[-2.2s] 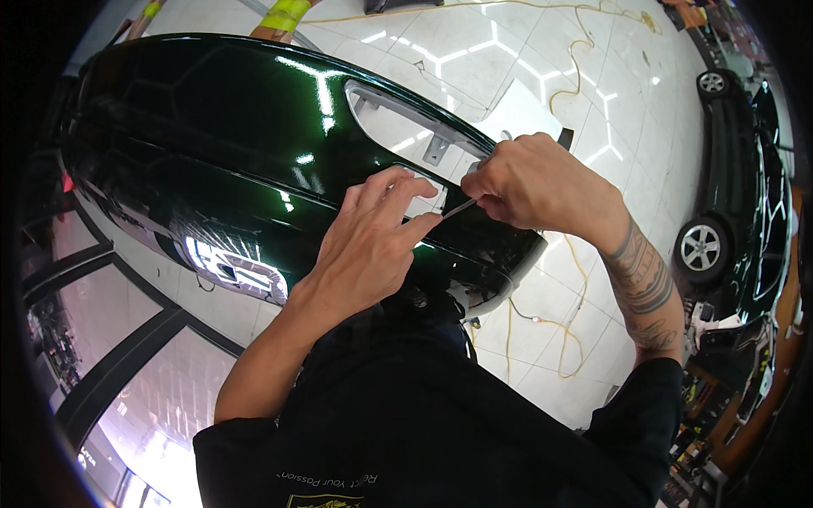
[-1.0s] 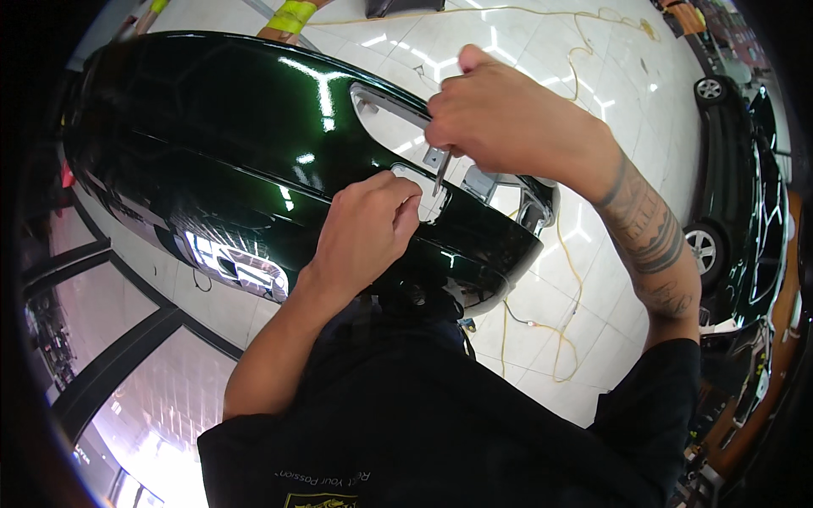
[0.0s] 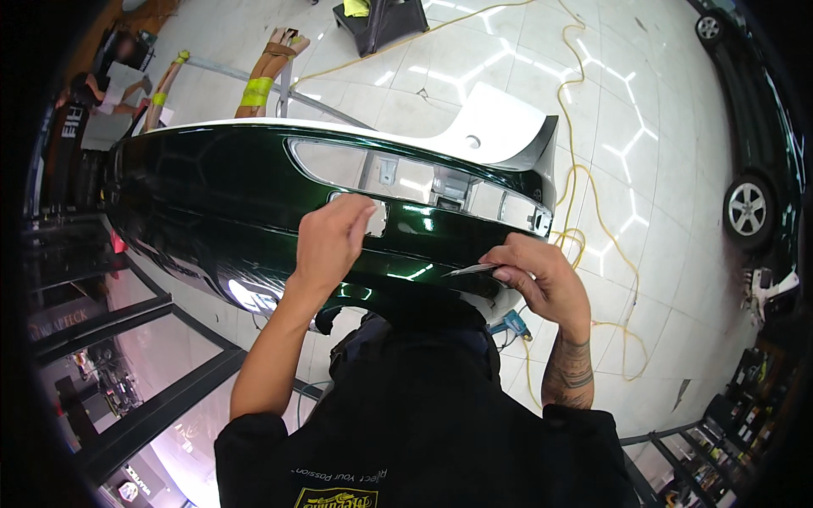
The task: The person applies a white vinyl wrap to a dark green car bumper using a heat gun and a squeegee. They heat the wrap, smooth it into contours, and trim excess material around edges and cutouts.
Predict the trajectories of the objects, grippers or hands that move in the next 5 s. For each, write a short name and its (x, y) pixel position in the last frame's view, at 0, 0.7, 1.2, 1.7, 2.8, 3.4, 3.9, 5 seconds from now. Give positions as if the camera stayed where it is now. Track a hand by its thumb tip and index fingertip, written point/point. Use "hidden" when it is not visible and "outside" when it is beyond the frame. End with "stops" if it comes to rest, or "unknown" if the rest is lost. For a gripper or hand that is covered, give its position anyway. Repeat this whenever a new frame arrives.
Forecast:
slim silver utility knife: (479, 268) (498, 351) (501, 362) (527, 378) (525, 310) (527, 316) (531, 319) (551, 312)
left hand: (369, 210)/(367, 208) (374, 207)/(369, 207) (364, 226)/(364, 219) (351, 191)/(341, 189) (356, 305)/(361, 295) (422, 279)/(374, 226) (398, 272)/(367, 220) (380, 254)/(371, 223)
right hand: (493, 274)/(491, 265) (490, 357)/(489, 353) (507, 388)/(515, 386) (551, 410)/(546, 404) (533, 345)/(524, 337) (540, 350)/(529, 343) (546, 357)/(535, 350) (568, 360)/(564, 348)

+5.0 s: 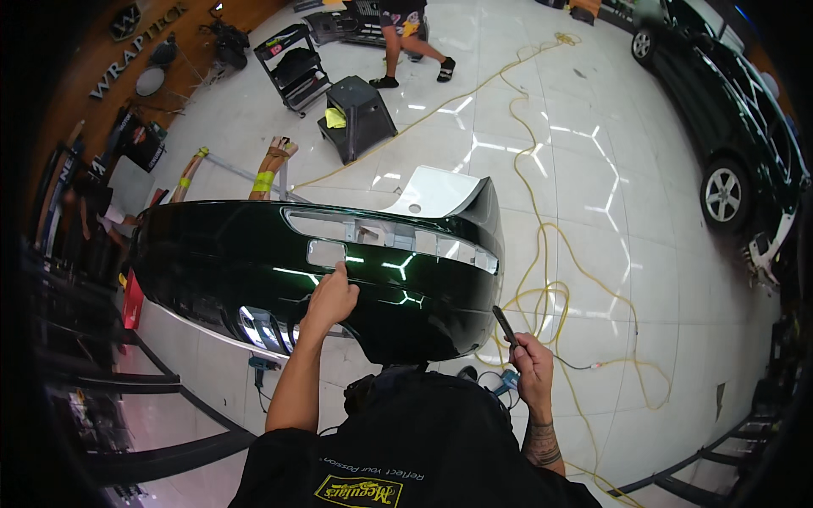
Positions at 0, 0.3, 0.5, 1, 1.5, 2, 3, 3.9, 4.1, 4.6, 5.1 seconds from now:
slim silver utility knife: (507, 329) (482, 401) (463, 446) (463, 365) (277, 404) (315, 453) outside stops
teal Makita heat gun: (509, 380) (509, 380) (509, 380) (509, 380) (509, 380) (509, 380) (573, 368) (430, 281) (424, 278) (420, 269) (526, 286)
left hand: (349, 289)/(343, 269) (342, 279)/(343, 278) (360, 341)/(355, 353) (351, 457)/(363, 461) (419, 361)/(418, 358) (281, 375)/(275, 378) (291, 383)/(292, 378) (314, 277)/(317, 267) (316, 278)/(319, 266) (339, 293)/(340, 276) (370, 303)/(353, 268)
right hand: (515, 349)/(509, 341) (513, 403)/(508, 393) (513, 459)/(503, 452) (549, 354)/(511, 363) (419, 450)/(417, 422) (477, 400)/(475, 403) (564, 407)/(549, 390) (386, 312)/(380, 318) (382, 308)/(372, 317) (395, 294)/(374, 308) (525, 326)/(486, 319)

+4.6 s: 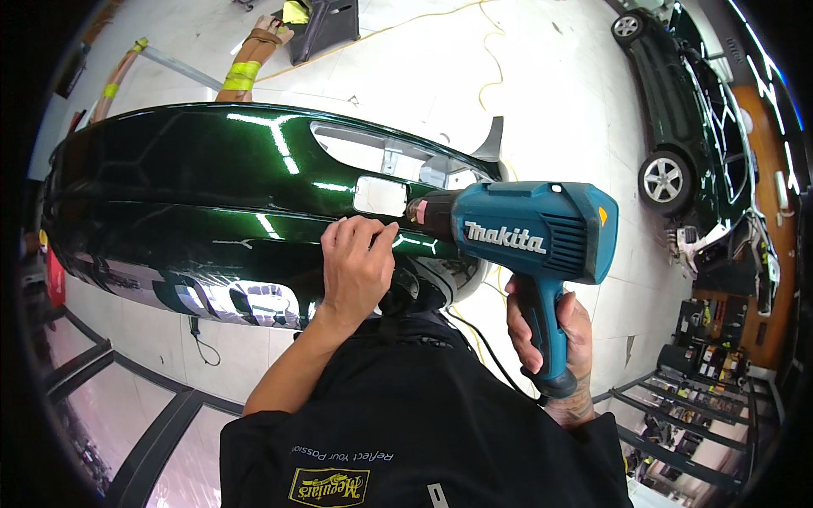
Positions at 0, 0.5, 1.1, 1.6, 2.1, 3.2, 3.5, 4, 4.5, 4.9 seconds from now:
teal Makita heat gun: (527, 236) (579, 254) (614, 279) (526, 261) (524, 252) (566, 273) (577, 295) (574, 285) (575, 278) (574, 278)
left hand: (385, 247)/(392, 226) (414, 255)/(401, 212) (401, 232)/(388, 209) (330, 165)/(338, 154) (329, 176)/(347, 167) (394, 205)/(390, 184) (404, 213)/(392, 187) (405, 231)/(390, 193) (396, 230)/(382, 192) (388, 252)/(381, 214)
right hand: (580, 289)/(506, 288) (611, 300)/(564, 286) (631, 319)/(605, 299) (582, 327)/(513, 307) (567, 323)/(499, 296) (571, 342)/(539, 302) (580, 342)/(560, 313) (584, 329)/(563, 306) (587, 321)/(565, 300) (586, 321)/(564, 299)

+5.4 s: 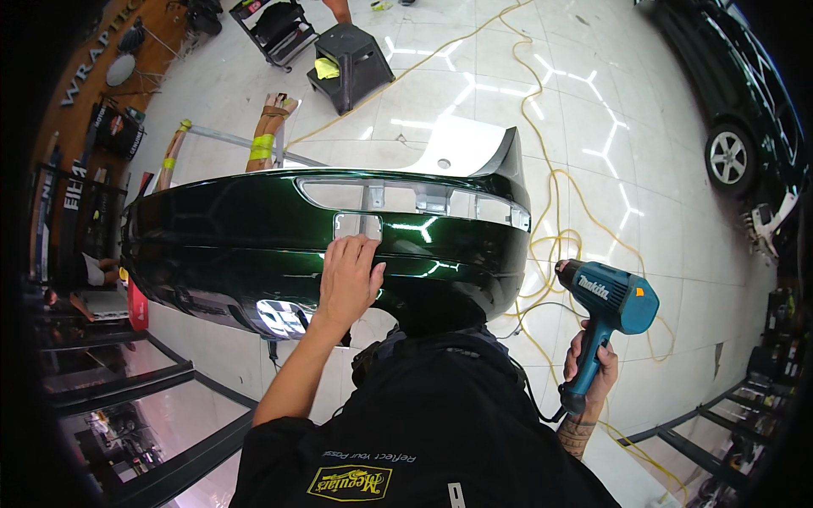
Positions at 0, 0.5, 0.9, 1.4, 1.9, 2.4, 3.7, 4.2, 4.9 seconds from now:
teal Makita heat gun: (608, 298) (609, 303) (607, 302) (537, 295) (590, 310) (631, 305) (540, 334) (531, 339) (531, 339)
left hand: (378, 267)/(378, 242) (324, 258)/(336, 238) (335, 226)/(323, 182) (340, 267)/(352, 244) (272, 265)/(268, 244) (215, 353)/(205, 343) (369, 488)/(365, 481) (390, 494)/(387, 489) (389, 437)/(392, 436)
right hand: (605, 344)/(585, 322) (604, 349)/(586, 326) (608, 349)/(584, 327) (587, 339)/(517, 338) (606, 364)/(553, 350) (632, 361)/(604, 335) (554, 351)/(561, 349) (564, 353)/(564, 353) (538, 385)/(534, 381)

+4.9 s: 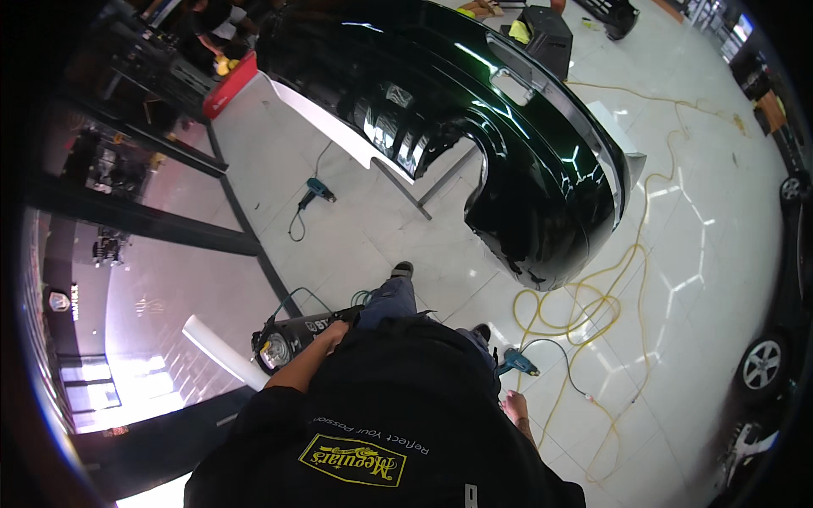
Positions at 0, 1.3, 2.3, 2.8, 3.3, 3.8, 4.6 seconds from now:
left hand: (350, 327)/(352, 330) (398, 177)/(404, 174) (416, 175)/(417, 169) (416, 172)/(418, 167) (420, 176)/(422, 169) (419, 173)/(418, 168) (413, 167)/(417, 167)
right hand: (503, 399)/(502, 393) (423, 127)/(408, 71) (414, 146)/(390, 91) (418, 151)/(394, 94) (422, 139)/(401, 91) (435, 123)/(407, 82) (447, 111)/(426, 72)

